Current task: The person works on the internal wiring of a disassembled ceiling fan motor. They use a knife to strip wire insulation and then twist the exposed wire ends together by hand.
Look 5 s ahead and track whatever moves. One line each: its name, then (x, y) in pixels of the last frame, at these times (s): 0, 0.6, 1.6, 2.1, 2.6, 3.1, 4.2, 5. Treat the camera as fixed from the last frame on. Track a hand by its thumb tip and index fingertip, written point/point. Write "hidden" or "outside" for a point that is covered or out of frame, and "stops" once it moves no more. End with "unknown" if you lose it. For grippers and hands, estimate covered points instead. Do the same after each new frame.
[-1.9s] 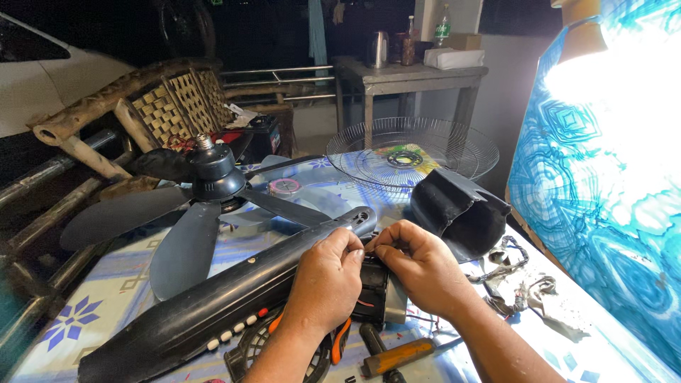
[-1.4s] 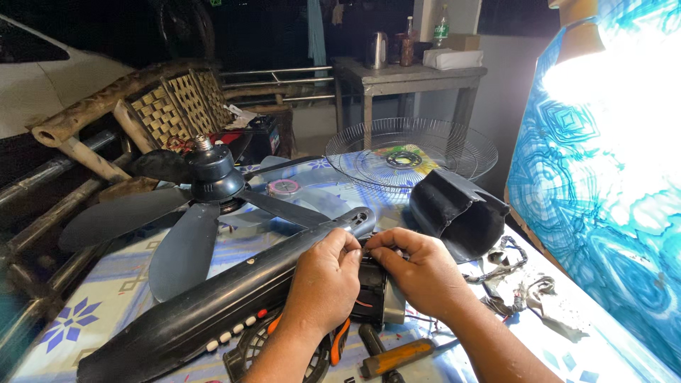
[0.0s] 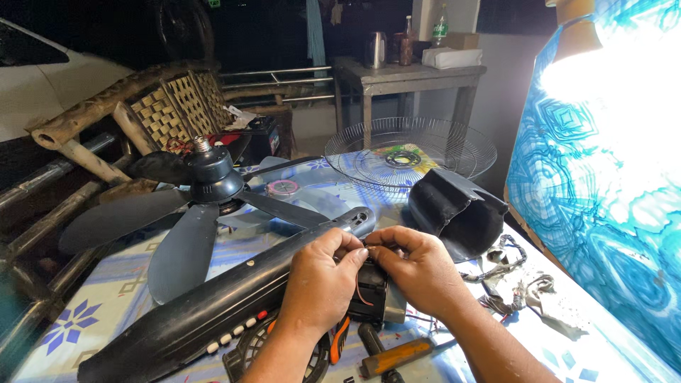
left hand: (365, 251)/(361, 252) (364, 252)/(362, 252) (360, 251)/(353, 262) (360, 251)/(352, 265) (359, 249)/(350, 261) (359, 248)/(350, 262) (364, 251)/(356, 261) (363, 252)/(360, 254)
right hand: (375, 252)/(369, 243) (376, 252)/(370, 249) (373, 253)/(372, 248) (373, 254)/(374, 248) (375, 253)/(375, 245) (375, 253)/(383, 248) (376, 253)/(377, 246) (377, 250)/(378, 245)

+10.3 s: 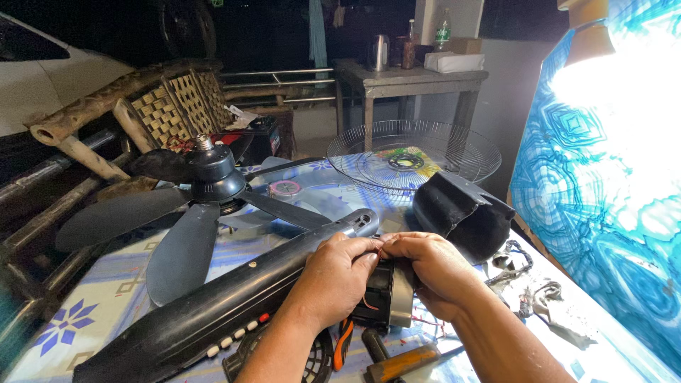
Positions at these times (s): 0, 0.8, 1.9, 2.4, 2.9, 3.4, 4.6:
right hand: (390, 247)/(376, 246) (391, 239)/(385, 251) (386, 265)/(381, 262) (389, 263)/(390, 257) (389, 268)/(385, 258) (391, 252)/(381, 262) (377, 255)/(376, 254)

